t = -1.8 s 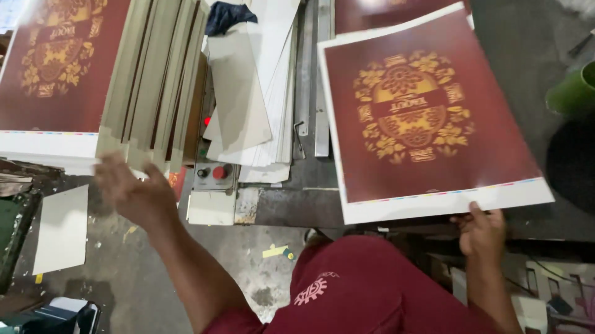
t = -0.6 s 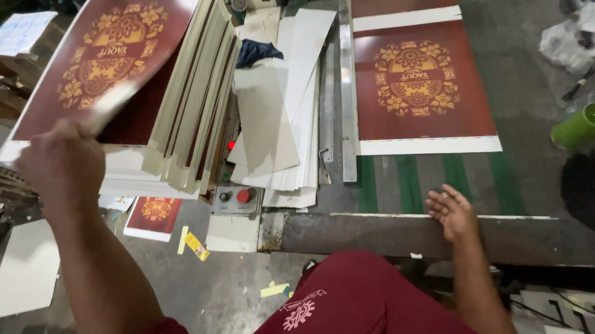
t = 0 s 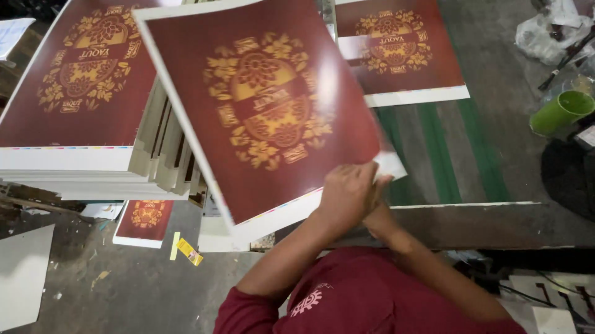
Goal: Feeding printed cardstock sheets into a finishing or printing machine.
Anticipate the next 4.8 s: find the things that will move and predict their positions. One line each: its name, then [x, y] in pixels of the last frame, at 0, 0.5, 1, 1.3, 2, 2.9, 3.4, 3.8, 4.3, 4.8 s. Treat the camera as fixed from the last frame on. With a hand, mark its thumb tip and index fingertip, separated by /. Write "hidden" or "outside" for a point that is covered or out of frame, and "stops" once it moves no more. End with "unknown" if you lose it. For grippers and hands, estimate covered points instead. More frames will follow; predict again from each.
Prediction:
maroon and gold printed sheet: [268, 102] [393, 126] [410, 118] [404, 94] [403, 46] [403, 46] hidden hidden hidden hidden
maroon and gold printed sheet: [88, 63] [88, 63] [88, 63] [99, 60] [229, 83] [403, 108] [397, 91] [405, 44] stops
maroon and gold printed sheet: hidden hidden hidden hidden [96, 64] [96, 64] [101, 62] [107, 66] [265, 99] [399, 108]
left hand: [384, 176]/[372, 170] [164, 154]/[144, 145] [115, 166]/[96, 173] [111, 166]/[103, 174] [334, 149]/[327, 158] [122, 163]/[80, 162] [117, 154]/[100, 166] [124, 132]/[125, 145] [388, 179]/[374, 180] [160, 152]/[106, 148]
right hand: [355, 192]/[348, 187] [460, 208]/[462, 199] [470, 197]/[475, 188] [454, 161]/[455, 156] [357, 194]/[351, 179] [472, 206]/[478, 194] [452, 167]/[453, 162] [435, 185]/[435, 179] [353, 201]/[354, 185] [460, 200]/[463, 190]

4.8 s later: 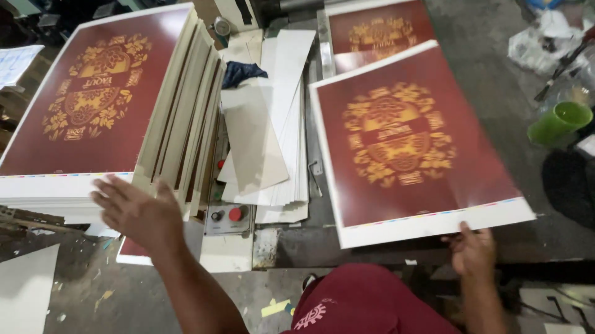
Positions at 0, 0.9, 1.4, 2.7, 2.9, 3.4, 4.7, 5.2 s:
maroon and gold printed sheet: [398, 135] [404, 122] [382, 82] [382, 82] [382, 82] hidden hidden hidden
maroon and gold printed sheet: [98, 88] [108, 90] [198, 119] [416, 145] [410, 138] [399, 112] [399, 112] hidden
maroon and gold printed sheet: hidden hidden [120, 99] [120, 99] [129, 98] [101, 122] [364, 148] [376, 137]
left hand: [164, 179]/[112, 176] [101, 165]/[98, 181] [300, 171]/[299, 175] [131, 178]/[114, 189] [128, 179]/[113, 191] [154, 181]/[158, 184] [136, 180]/[90, 168] [111, 178]/[108, 183]
right hand: [461, 222]/[464, 212] [458, 194]/[457, 189] [371, 209]/[367, 194] [479, 229]/[483, 222] [469, 212]/[471, 205] [439, 212]/[440, 204] [456, 246]/[461, 236] [464, 215]/[470, 206]

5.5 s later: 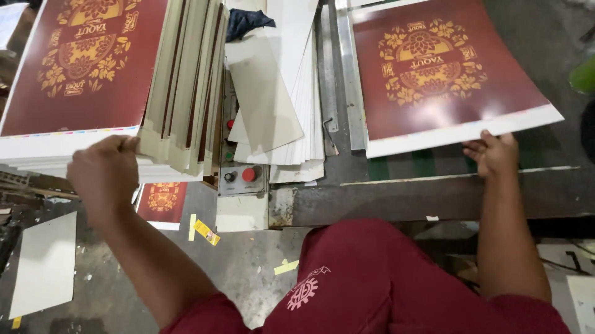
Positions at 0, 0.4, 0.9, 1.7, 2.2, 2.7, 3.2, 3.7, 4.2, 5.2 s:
maroon and gold printed sheet: [430, 63] [477, 10] [477, 10] [477, 10] [477, 10] hidden hidden hidden hidden hidden
maroon and gold printed sheet: [88, 45] [103, 52] [287, 70] [455, 64] [479, 20] outside outside outside outside hidden
maroon and gold printed sheet: hidden hidden [90, 38] [90, 38] [107, 32] [108, 41] [316, 20] [444, 77] [442, 84] outside
maroon and gold printed sheet: hidden hidden hidden hidden hidden [80, 23] [80, 23] [80, 23] [106, 38] [196, 39]
left hand: [130, 138]/[124, 146] [151, 115]/[157, 123] [421, 152]/[408, 147] [151, 129]/[124, 125] [117, 130]/[112, 140] [172, 117]/[171, 123] [402, 143]/[395, 134] [146, 131]/[106, 129] [127, 142]/[121, 144] [316, 105]/[312, 113]
right hand: [484, 130]/[484, 123] [452, 135]/[451, 128] [382, 175]/[380, 170] [514, 183]/[521, 171] [495, 148]/[499, 143] [455, 139]/[454, 131] [382, 153]/[383, 145] [498, 167]/[505, 157] [491, 171]/[494, 163] [374, 150]/[371, 130]

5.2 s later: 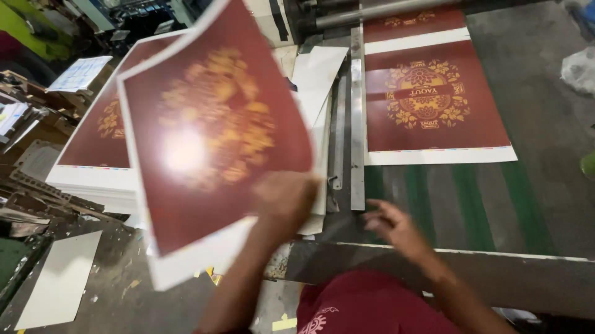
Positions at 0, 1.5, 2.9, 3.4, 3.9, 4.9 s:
maroon and gold printed sheet: [214, 121] [440, 152] [443, 59] [443, 59] hidden hidden
maroon and gold printed sheet: [102, 122] [158, 95] [395, 134] [454, 173] [437, 141] [417, 92]
maroon and gold printed sheet: hidden hidden [185, 116] [196, 122] [193, 125] [390, 163]
left hand: [310, 180]/[306, 187] [147, 186]/[142, 195] [302, 203]/[296, 190] [209, 190]/[205, 183] [212, 195]/[207, 183] [188, 175]/[155, 162]
right hand: [375, 220]/[374, 200] [492, 236]/[495, 228] [467, 227]/[470, 219] [528, 273]/[533, 262] [499, 224]/[494, 219] [470, 255]/[475, 241]

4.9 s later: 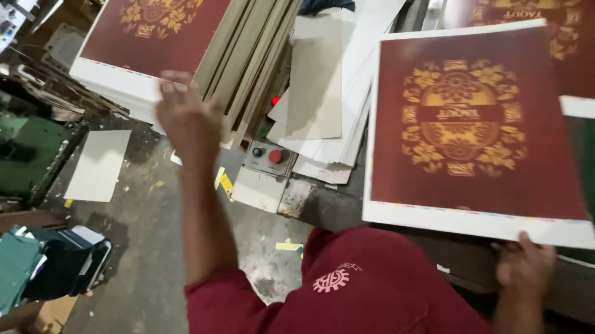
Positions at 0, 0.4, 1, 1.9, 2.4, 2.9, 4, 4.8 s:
maroon and gold printed sheet: [462, 117] [524, 140] [557, 127] outside outside hidden hidden hidden
maroon and gold printed sheet: [156, 17] [156, 17] [280, 10] [484, 48] [491, 114] [541, 136] outside outside
maroon and gold printed sheet: hidden hidden hidden outside outside outside [363, 51] [477, 114]
left hand: [224, 98]/[189, 78] [183, 113]/[161, 107] [204, 94]/[206, 107] [483, 192]/[478, 175] [229, 80]/[205, 66] [178, 87]/[170, 89] [433, 168]/[426, 164] [213, 80]/[193, 67]
right hand: [520, 233]/[531, 220] [570, 274]/[570, 266] [575, 241]/[587, 233] [432, 199]/[431, 192] [526, 226]/[537, 218] [567, 269]/[564, 264] [439, 197]/[441, 177] [535, 230]/[542, 220]

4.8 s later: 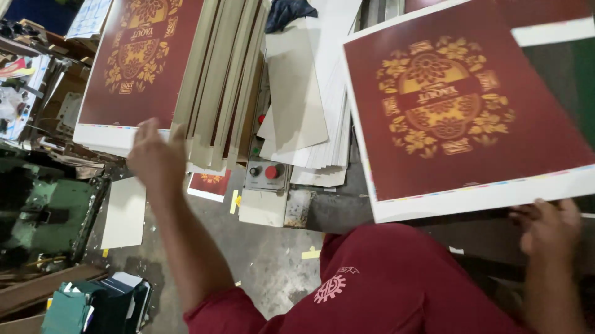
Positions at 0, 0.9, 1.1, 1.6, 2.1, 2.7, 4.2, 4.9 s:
maroon and gold printed sheet: [442, 97] [503, 84] [498, 64] [491, 19] [491, 19] hidden hidden hidden
maroon and gold printed sheet: [139, 42] [188, 63] [210, 72] [265, 107] [389, 88] [522, 107] [449, 8] [449, 8]
maroon and gold printed sheet: hidden hidden [108, 75] [108, 75] [108, 75] [108, 75] [290, 105] [465, 104]
left hand: [180, 128]/[159, 121] [162, 137]/[169, 151] [236, 139]/[233, 153] [408, 166]/[400, 169] [297, 142]/[291, 134] [167, 154]/[147, 165] [433, 196]/[418, 182] [175, 141]/[149, 140]
right hand: [537, 199]/[541, 187] [567, 191]/[572, 181] [563, 164]/[566, 154] [404, 196]/[404, 176] [479, 188]/[478, 178] outside [420, 195]/[418, 189] [570, 216]/[575, 204]

